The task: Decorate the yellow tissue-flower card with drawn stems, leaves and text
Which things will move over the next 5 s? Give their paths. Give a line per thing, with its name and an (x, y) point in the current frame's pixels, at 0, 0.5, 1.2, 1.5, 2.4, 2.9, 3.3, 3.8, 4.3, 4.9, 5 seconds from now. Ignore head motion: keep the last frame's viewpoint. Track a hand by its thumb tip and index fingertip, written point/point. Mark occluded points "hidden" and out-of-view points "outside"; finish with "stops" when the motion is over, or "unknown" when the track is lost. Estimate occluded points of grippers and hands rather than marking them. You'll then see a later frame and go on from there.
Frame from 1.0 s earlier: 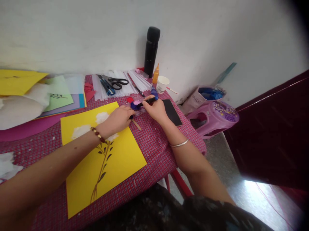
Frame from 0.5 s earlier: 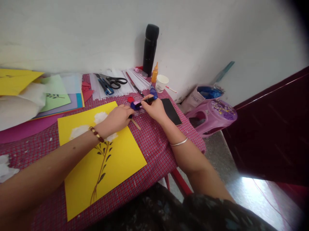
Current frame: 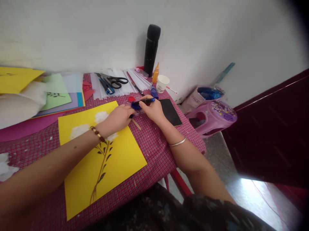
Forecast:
black marker with blue end: (145, 101) (145, 101) (152, 99) (153, 100) (153, 102) (154, 107) (151, 117) (150, 121) (149, 122) (155, 114) (154, 115)
right hand: (141, 102)/(140, 101) (140, 101)/(140, 102) (150, 96)/(149, 99) (150, 97)/(150, 101) (151, 100)/(150, 102) (150, 108)/(149, 105) (145, 121)/(144, 118) (146, 122)/(143, 118) (145, 123)/(142, 120) (151, 116)/(149, 112) (150, 116)/(149, 113)

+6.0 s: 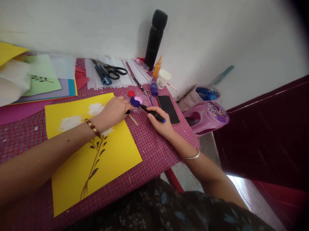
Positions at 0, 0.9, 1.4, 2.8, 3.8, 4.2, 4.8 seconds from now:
black marker with blue end: (152, 113) (160, 106) (155, 111) (147, 117) (152, 117) (149, 117) (144, 118)
right hand: (149, 114)/(146, 111) (167, 100)/(161, 106) (151, 111)/(149, 105) (142, 118)/(140, 112) (148, 118)/(146, 113) (145, 118)/(142, 114) (142, 120)/(139, 116)

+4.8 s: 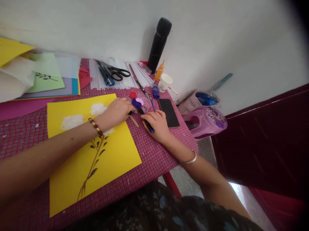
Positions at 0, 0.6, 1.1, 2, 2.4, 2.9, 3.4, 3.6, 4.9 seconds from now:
black marker with blue end: (145, 120) (148, 121) (160, 109) (158, 109) (154, 113) (112, 147) (111, 156) (111, 156) (141, 104)
black marker cap: (130, 113) (130, 112) (131, 112) (94, 112) (70, 112) (56, 140) (65, 141) (66, 141) (67, 142)
right hand: (143, 122)/(140, 118) (145, 122)/(143, 118) (165, 104)/(161, 109) (165, 108)/(159, 109) (156, 113)/(155, 111) (105, 150)/(110, 145) (107, 159)/(105, 157) (108, 159)/(104, 158) (137, 103)/(140, 102)

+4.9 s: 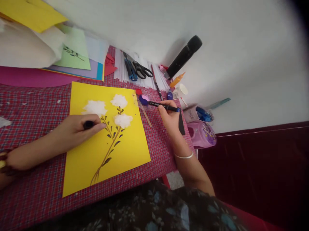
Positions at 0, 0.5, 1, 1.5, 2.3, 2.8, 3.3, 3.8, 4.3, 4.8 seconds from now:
black marker with blue end: (163, 107) (166, 107) (136, 142) (134, 142) (133, 146) (146, 129) (163, 107) (157, 121) (132, 153) (132, 153)
black marker cap: (88, 124) (93, 123) (93, 125) (94, 124) (94, 124) (94, 124) (81, 115) (85, 118) stops
left hand: (103, 124)/(95, 132) (106, 126)/(99, 131) (106, 126)/(99, 130) (107, 126)/(100, 130) (107, 127)/(101, 130) (106, 126)/(99, 131) (100, 117)/(88, 128) (102, 120)/(95, 128) stops
right hand: (160, 105)/(162, 105) (161, 107)/(162, 105) (130, 145)/(132, 140) (128, 145)/(129, 140) (127, 150)/(128, 145) (146, 130)/(145, 127) (161, 107)/(160, 104) (158, 122)/(156, 117) (128, 156)/(126, 152) (129, 156)/(128, 152)

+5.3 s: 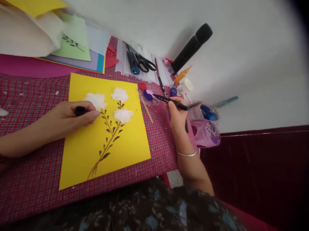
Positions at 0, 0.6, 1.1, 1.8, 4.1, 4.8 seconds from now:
black marker with blue end: (170, 101) (165, 103) (128, 154) (127, 155) (177, 125) (148, 119)
black marker cap: (80, 110) (82, 113) (87, 112) (87, 111) (34, 90) (73, 141)
left hand: (99, 115)/(92, 122) (101, 116)/(94, 123) (102, 117)/(98, 120) (103, 116)/(96, 122) (46, 79)/(37, 87) (91, 146)/(75, 134)
right hand: (169, 101)/(171, 100) (166, 104)/(165, 101) (124, 159)/(119, 155) (123, 159)/(119, 156) (184, 127)/(181, 126) (153, 117)/(148, 114)

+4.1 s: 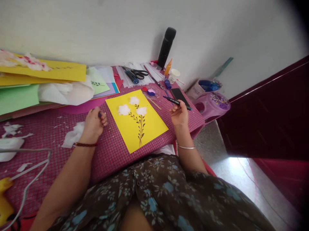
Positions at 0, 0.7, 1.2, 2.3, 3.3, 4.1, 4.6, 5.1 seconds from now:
black marker with blue end: (177, 103) (158, 105) (159, 98) (167, 89) stops
black marker cap: (100, 114) (128, 130) (130, 111) (116, 110) (157, 104) (157, 101) stops
left hand: (102, 107)/(100, 113) (136, 130)/(127, 127) (134, 114)/(132, 110) (120, 112)/(114, 110) (156, 105)/(156, 106) (157, 102)/(158, 104) stops
right hand: (181, 102)/(179, 102) (160, 103)/(157, 102) (161, 100)/(159, 97) (167, 86)/(167, 88) (165, 87)/(166, 89) stops

